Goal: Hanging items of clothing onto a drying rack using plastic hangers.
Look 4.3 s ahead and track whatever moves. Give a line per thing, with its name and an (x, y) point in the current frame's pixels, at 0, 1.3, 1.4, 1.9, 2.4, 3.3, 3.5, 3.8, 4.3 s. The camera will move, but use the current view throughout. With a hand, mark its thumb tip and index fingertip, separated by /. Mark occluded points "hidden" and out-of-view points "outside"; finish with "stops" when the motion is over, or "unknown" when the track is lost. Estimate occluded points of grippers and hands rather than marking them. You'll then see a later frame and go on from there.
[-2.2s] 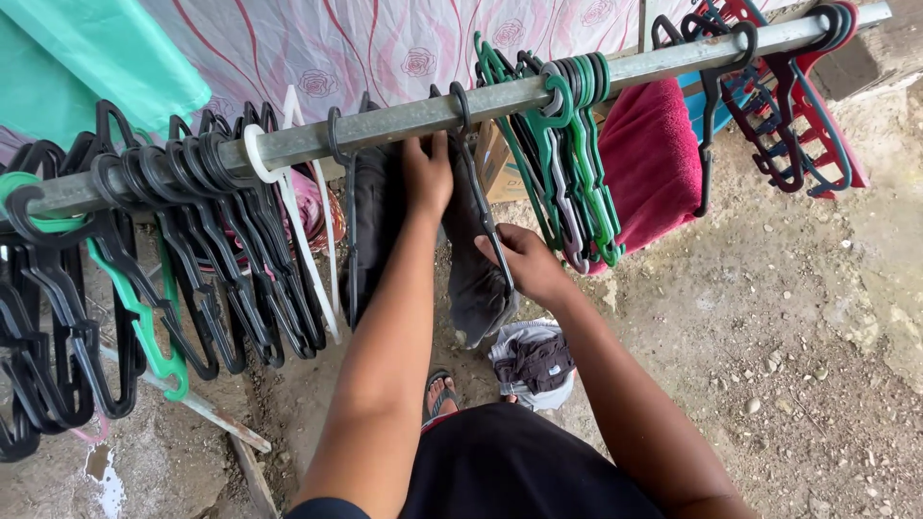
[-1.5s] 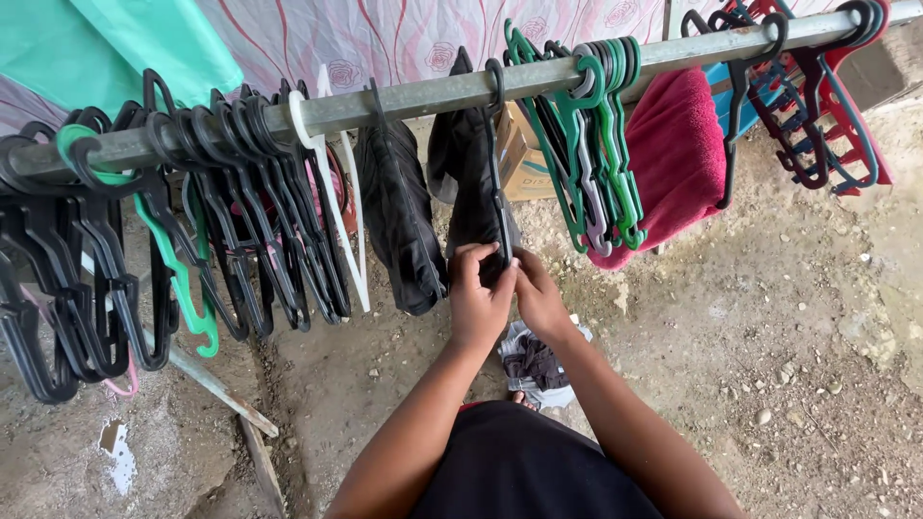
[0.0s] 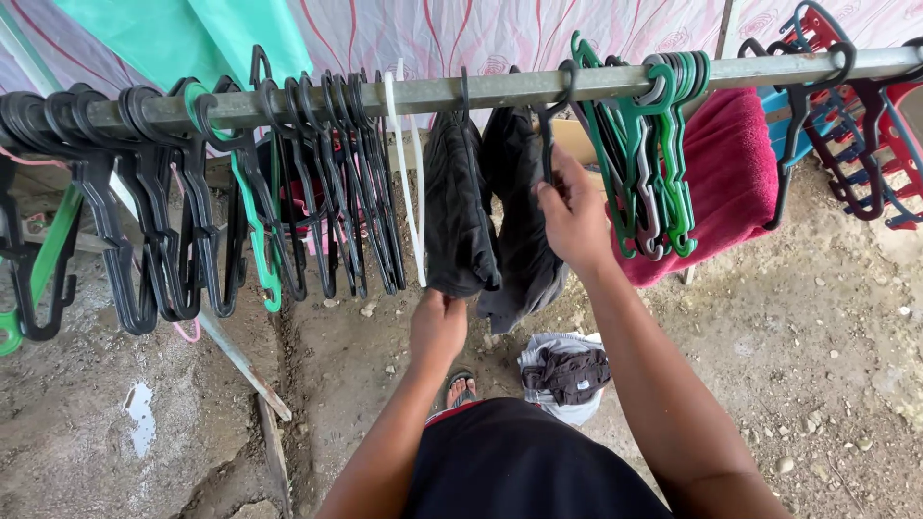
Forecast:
dark underwear: (568, 375) (568, 375) (568, 375) (568, 375) (568, 375) (572, 374) (582, 374) (581, 381) (603, 460)
gray shorts: (522, 231) (535, 264) stops
left hand: (457, 290)/(451, 290) (574, 409)/(563, 404) (588, 418)/(576, 412) (587, 433)/(578, 430) (567, 406)/(561, 395) (563, 380)/(564, 371) (584, 383)/(585, 373) (617, 426)/(620, 419) (653, 486)/(659, 485)
right hand: (540, 185)/(549, 144) (638, 418)/(633, 422) (652, 431)/(644, 434) (660, 462)/(650, 462) (604, 414)/(598, 419) (602, 409)/(592, 416) (608, 417)/(600, 424) (604, 438)/(612, 423) (633, 463)/(635, 441)

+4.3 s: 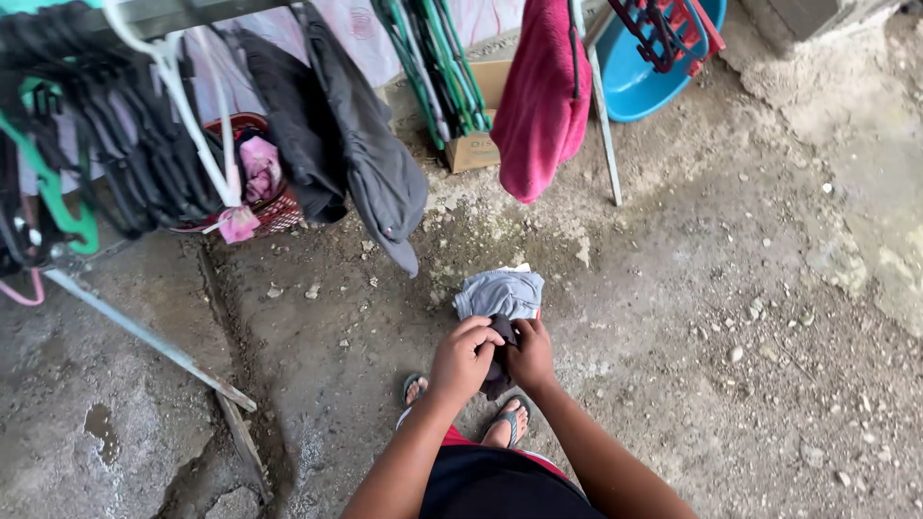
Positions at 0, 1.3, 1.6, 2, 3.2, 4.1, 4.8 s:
dark underwear: (499, 353) (371, 339) (356, 341) (347, 303) (359, 333) (342, 325) (313, 316)
left hand: (492, 340)/(496, 338) (269, 330)/(274, 321) (259, 315)/(268, 337) (243, 333)/(242, 319) (313, 347)/(319, 322) (275, 317)/(285, 288) (160, 309)/(155, 279)
right hand: (512, 343)/(513, 322) (404, 299)/(400, 291) (371, 303)/(366, 311) (385, 277)/(385, 261) (314, 299)/(308, 299) (294, 319)/(292, 303) (380, 314)/(383, 317)

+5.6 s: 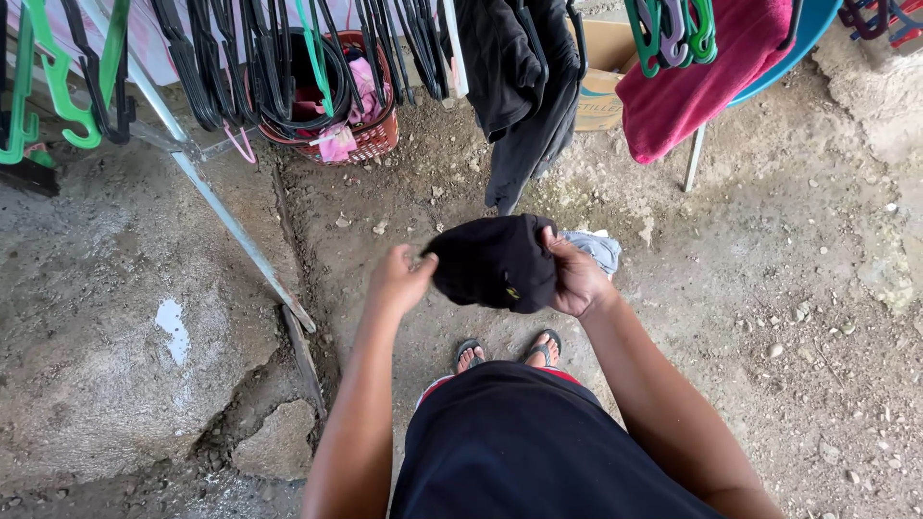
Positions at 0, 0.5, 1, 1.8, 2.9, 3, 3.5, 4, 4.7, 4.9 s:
dark underwear: (495, 262) (512, 230) (482, 246) (468, 269) (475, 226) (470, 219) (460, 221) (461, 194) (468, 184) (461, 183)
black plastic hanger: hidden hidden hidden hidden hidden hidden hidden (437, 12) (440, 12) (457, 9)
white plastic hanger: (454, 48) (454, 48) (454, 48) (454, 48) outside outside outside stops
left hand: (429, 255)/(404, 241) (486, 260)/(480, 251) (406, 249)/(408, 228) (392, 275)/(414, 241) (443, 234)/(451, 186) (442, 233)/(449, 185) (440, 232)/(444, 185) (439, 197)/(439, 151) (436, 184)/(436, 131) (435, 190)/(436, 138)
right hand: (551, 231)/(530, 232) (527, 245)/(518, 194) (511, 245)/(532, 214) (511, 267)/(519, 249) (470, 77)/(481, 68) (467, 80)/(478, 62) (464, 71)/(465, 48) (440, 78)/(440, 80) (453, 81)/(452, 87) (463, 76)/(459, 85)

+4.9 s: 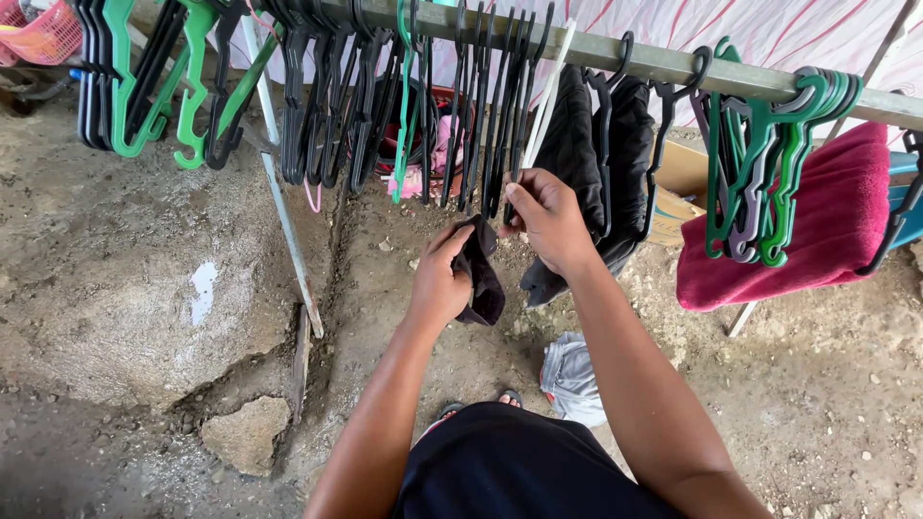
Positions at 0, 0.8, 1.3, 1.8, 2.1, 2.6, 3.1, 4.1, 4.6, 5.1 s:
dark underwear: (480, 274) (470, 289) (473, 329) (491, 350) (495, 356) (505, 411) (468, 415) (468, 430) (474, 419) (500, 431)
black plastic hanger: (525, 127) (519, 234) (516, 296) (572, 353) (558, 378) (586, 430) (538, 418) (557, 457) (465, 386) (500, 379)
left hand: (454, 270)/(471, 225) (445, 287)/(463, 246) (453, 310)/(473, 277) (467, 334)/(487, 288) (481, 353)/(496, 305) (501, 368)/(493, 350) (464, 384)/(486, 352) (488, 449)/(474, 437) (434, 400)/(422, 394) (441, 396)/(439, 394)
right hand: (511, 185)/(506, 190) (509, 307)/(528, 315) (553, 364)/(559, 366) (628, 428)/(632, 414) (624, 469)/(625, 453) outside/(673, 510) (605, 506)/(607, 486) (508, 399)/(502, 414) (559, 396)/(544, 390) (612, 396)/(605, 390)

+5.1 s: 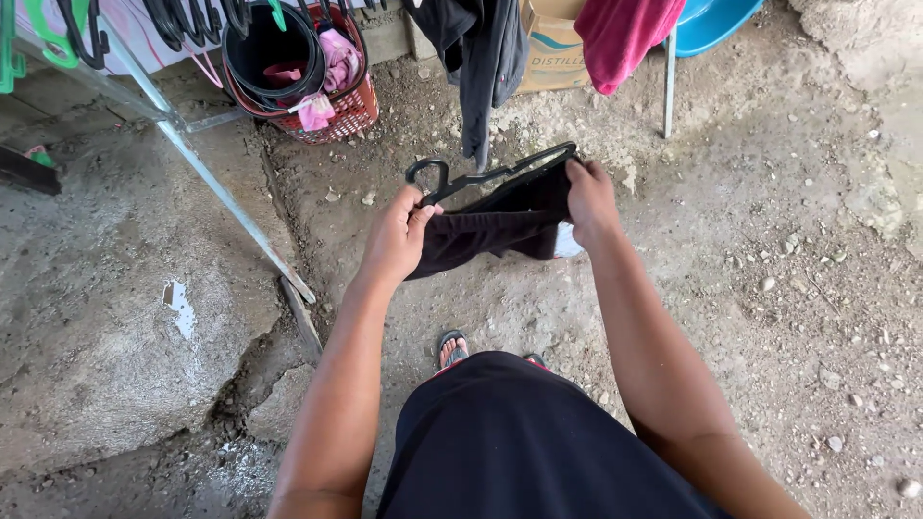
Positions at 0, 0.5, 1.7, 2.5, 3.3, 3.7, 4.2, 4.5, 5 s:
dark underwear: (493, 228) (467, 232) (452, 241) (435, 258) (426, 226) (420, 220) (411, 220) (420, 208) (449, 163)
black plastic hanger: (473, 185) (462, 205) (443, 209) (408, 233) (411, 178) (410, 183) (402, 173) (415, 170) (447, 117)
left hand: (428, 207)/(426, 208) (429, 217)/(424, 213) (418, 223)/(413, 222) (383, 244)/(371, 239) (346, 213)/(350, 196) (345, 211)/(350, 200) (340, 201)/(342, 186) (352, 191)/(353, 185) (382, 130)/(382, 127)
right hand: (571, 162)/(564, 164) (533, 182)/(537, 186) (500, 212)/(492, 188) (468, 208)/(460, 198) (472, 170)/(467, 155) (476, 182)/(483, 169) (469, 175)/(465, 162) (486, 180)/(492, 170) (503, 135)/(511, 126)

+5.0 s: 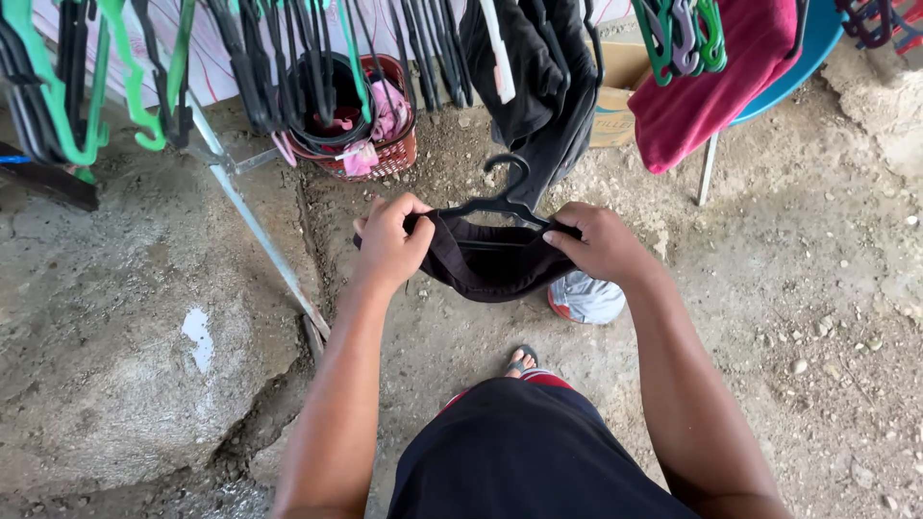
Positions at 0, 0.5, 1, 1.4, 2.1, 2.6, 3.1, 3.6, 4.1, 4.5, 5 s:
dark underwear: (490, 261) (557, 207) (564, 191) (533, 168) (491, 132) (505, 127) (496, 128) (495, 119) (475, 66) (458, 21) (458, 21)
black plastic hanger: (495, 215) (556, 169) (558, 139) (531, 109) (501, 45) (500, 11) outside outside outside outside outside
bunch of black hangers: (440, 55) (440, 55) (444, 10) outside outside outside outside outside outside (420, 9) (420, 9)
left hand: (426, 221)/(426, 217) (501, 169)/(497, 157) (492, 52)/(482, 28) (481, 21)/outside (471, 0)/outside outside outside outside (494, 20)/outside (489, 56)/(478, 21) (513, 129)/(510, 106)
right hand: (549, 240)/(558, 230) (564, 177)/(567, 189) (558, 151)/(563, 162) (523, 128)/(521, 98) (500, 66)/(506, 56) (503, 35)/(505, 38) (502, 13)/(499, 12) outside (480, 30)/(477, 20) (509, 71)/(506, 73) (521, 143)/(518, 147)

